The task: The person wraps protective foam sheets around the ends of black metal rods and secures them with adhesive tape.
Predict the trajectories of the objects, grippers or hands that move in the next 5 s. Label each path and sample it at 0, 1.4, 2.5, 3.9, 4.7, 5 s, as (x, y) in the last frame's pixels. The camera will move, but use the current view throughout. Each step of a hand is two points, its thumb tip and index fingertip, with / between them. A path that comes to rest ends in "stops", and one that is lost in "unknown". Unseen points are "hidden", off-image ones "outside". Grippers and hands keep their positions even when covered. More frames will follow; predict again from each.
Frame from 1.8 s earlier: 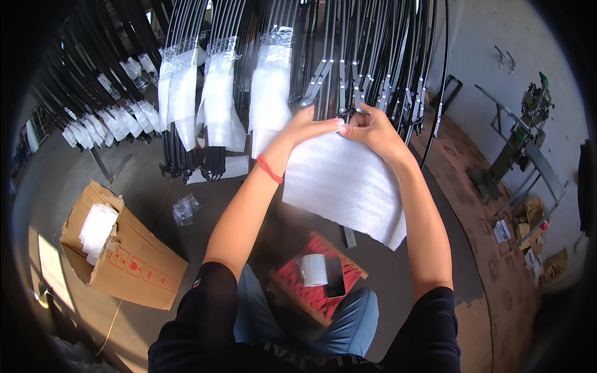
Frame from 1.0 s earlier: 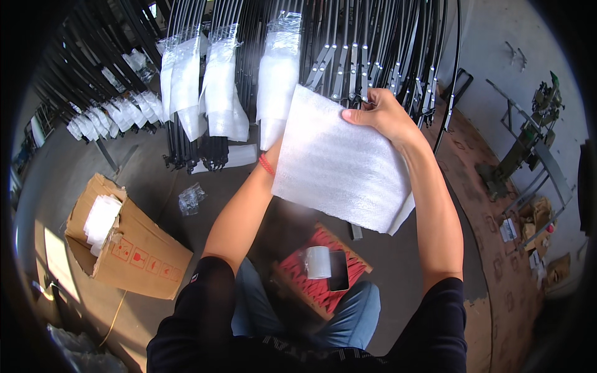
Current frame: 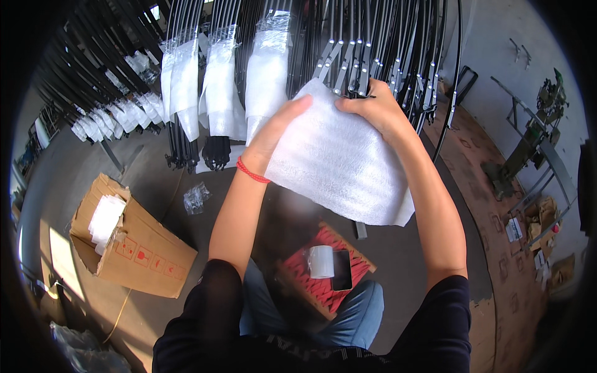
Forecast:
white foam sheet: (338, 157) (357, 159) (363, 166) (358, 135) (336, 113) (335, 113)
bundle of black metal rods: (347, 42) (334, 37) (342, 49) (334, 37) (326, 36) (323, 37)
left hand: (312, 94)/(333, 101) (341, 109)/(342, 89) (336, 104)/(341, 93) (304, 67)/(314, 63) (294, 46)/(300, 52) (287, 47)/(294, 52)
right hand: (339, 104)/(346, 92) (343, 113)/(338, 99) (360, 118)/(363, 104) (360, 91)/(359, 92) (353, 61)/(355, 70) (354, 58)/(352, 65)

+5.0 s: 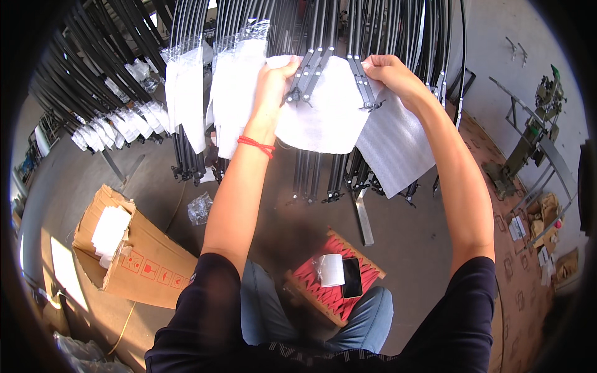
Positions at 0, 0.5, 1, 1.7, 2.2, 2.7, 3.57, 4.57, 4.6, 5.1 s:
white foam sheet: (347, 123) (353, 123) (341, 125) (388, 155) (408, 160) (422, 145) (371, 116) (405, 137) (407, 138) (408, 151)
bundle of black metal rods: (334, 45) (337, 45) (330, 50) (347, 62) (346, 69) (347, 54) (336, 21) (359, 47) (359, 46) (355, 38)
left hand: (298, 56)/(305, 61) (308, 56)/(303, 54) (324, 64)/(332, 60) (309, 111)/(310, 116) (315, 114)/(313, 118) (324, 98)/(324, 112) (316, 53)/(312, 76) (379, 63)/(388, 72) (378, 64)/(387, 72) (377, 61)/(381, 70)
right hand: (364, 67)/(363, 74) (352, 74)/(352, 73) (353, 77)/(342, 66) (358, 117)/(350, 112) (359, 109)/(353, 110) (362, 71)/(331, 84) (358, 67)/(319, 72) (398, 122)/(396, 128) (397, 117)/(396, 125) (390, 104)/(395, 115)

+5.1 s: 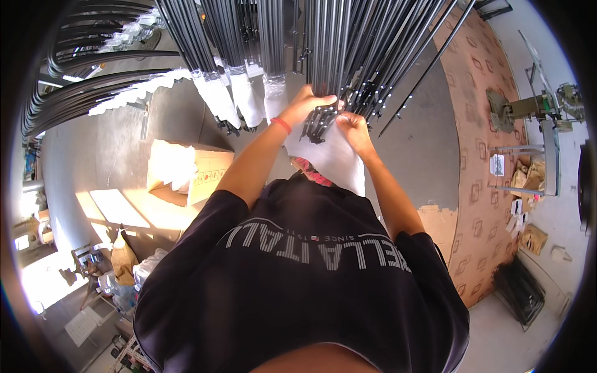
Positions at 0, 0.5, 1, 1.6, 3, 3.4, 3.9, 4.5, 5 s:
white foam sheet: (331, 157) (330, 150) (333, 151) (338, 150) (326, 150) (330, 148) (332, 146) (327, 141) (326, 144)
bundle of black metal rods: (328, 61) (325, 54) (332, 54) (331, 65) (324, 63) (318, 57) (316, 56) (315, 60) (314, 61)
left hand: (332, 100)/(338, 97) (329, 103)/(331, 98) (302, 124)/(293, 116) (328, 126)/(329, 123) (325, 128)/(328, 116) (320, 128)/(320, 113) (317, 133)/(321, 120) (315, 134)/(319, 122) (312, 137)/(317, 122)
right hand: (338, 119)/(339, 126) (329, 114)/(330, 119) (323, 111)/(322, 106) (329, 114)/(328, 106) (335, 134)/(336, 133) (337, 129)/(339, 130) (339, 128)/(338, 127) (331, 135)/(334, 120) (343, 124)/(348, 122)

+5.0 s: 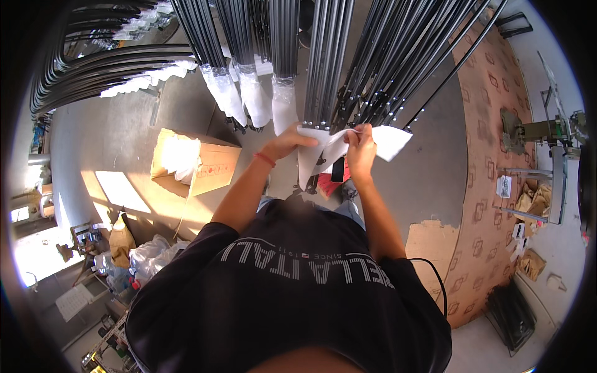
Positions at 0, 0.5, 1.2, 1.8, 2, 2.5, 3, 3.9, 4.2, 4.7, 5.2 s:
white foam sheet: (330, 151) (315, 156) (306, 141) (338, 150) (337, 141) (322, 146) (314, 146) (330, 119) (324, 116) (326, 114) (329, 123)
bundle of black metal rods: (326, 65) (329, 64) (331, 69) (333, 71) (331, 68) (328, 70) (324, 79) (334, 79) (331, 71) (339, 62) (341, 50)
left hand: (316, 143)/(324, 128) (325, 147)/(326, 129) (280, 124)/(283, 106) (341, 129)/(346, 128) (341, 133)/(349, 121) (316, 127)/(324, 123) (314, 126)/(318, 104) (330, 112)/(323, 97) (325, 112)/(318, 96) (328, 111)/(318, 96) (326, 117)/(326, 116)
right hand: (350, 132)/(356, 130) (340, 112)/(327, 103) (319, 140)/(315, 118) (357, 125)/(339, 118) (363, 130)/(345, 125) (335, 125)/(331, 129) (314, 133)/(310, 126) (322, 170)/(320, 162) (331, 173)/(329, 164) (331, 181)/(331, 168) (343, 206)/(342, 185)

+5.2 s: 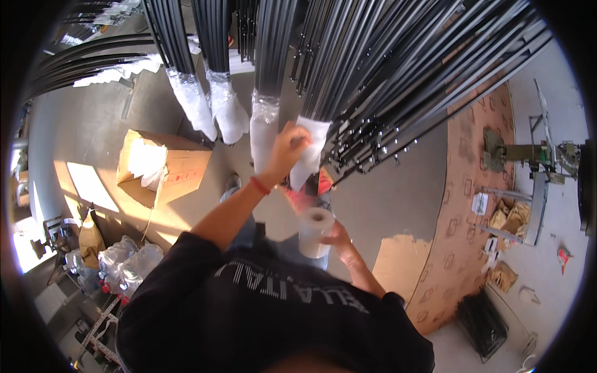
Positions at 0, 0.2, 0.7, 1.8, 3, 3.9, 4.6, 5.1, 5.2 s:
white foam sheet: (310, 149) (312, 150) (297, 183) (298, 187) (306, 175) (311, 184) stops
bundle of black metal rods: (334, 63) (336, 66) (363, 36) (351, 45) (363, 33) (362, 45) (360, 41) (360, 30) (358, 30)
roll of clear wrapping tape: (315, 232) (324, 225) (332, 162) (329, 178) (337, 172) (358, 145) (324, 114) (296, 116) (292, 116)
left hand: (307, 141)/(307, 141) (313, 140)/(316, 140) (310, 141)/(326, 139) (299, 184)/(317, 149) (290, 129)/(299, 136) (330, 126)/(339, 136) (310, 147)/(323, 144) (305, 150)/(319, 154) (304, 149)/(319, 153)
right hand: (318, 239)/(318, 213) (353, 229)/(332, 207) (358, 166)/(339, 138) (362, 180)/(333, 158) (320, 172)/(361, 152) (346, 137)/(371, 118) (336, 136)/(341, 99) (319, 112)/(306, 100) (313, 107)/(300, 97)

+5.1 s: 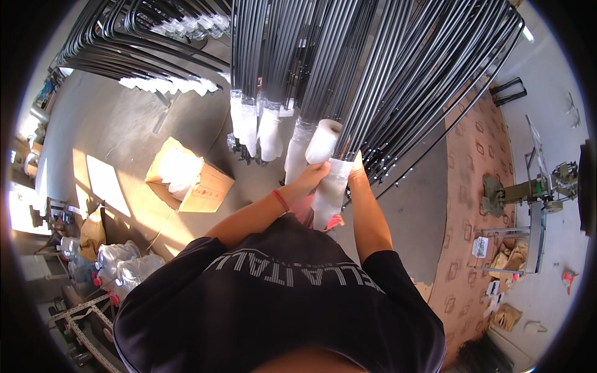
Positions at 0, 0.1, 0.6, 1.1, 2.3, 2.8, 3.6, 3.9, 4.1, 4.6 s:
white foam sheet: (330, 191) (330, 191) (330, 192) (331, 192) (330, 210) (353, 192) (352, 201) (348, 201) (348, 201) (336, 196)
bundle of black metal rods: (369, 82) (368, 82) (369, 83) (372, 86) (374, 95) (388, 110) (383, 105) (380, 105) (382, 106) (370, 106)
roll of clear wrapping tape: (323, 142) (321, 141) (315, 149) (318, 150) (357, 184) (376, 194) (332, 166) (322, 167) (324, 160) (303, 156)
left hand: (329, 161)/(338, 169) (329, 161)/(337, 169) (306, 166)/(295, 149) (321, 160)/(319, 131) (351, 201)/(352, 159) (374, 141)/(377, 141) (370, 153)/(374, 156) (363, 160)/(362, 155) (312, 145)/(313, 117) (304, 164)/(310, 138)
right hand: (340, 139)/(331, 132) (337, 135)/(327, 129) (330, 131)/(319, 127) (349, 153)/(340, 144) (375, 200)/(374, 191) (381, 191)/(394, 182) (349, 150)/(343, 146) (340, 144)/(334, 139) (336, 142)/(330, 137) (383, 158)/(338, 147)

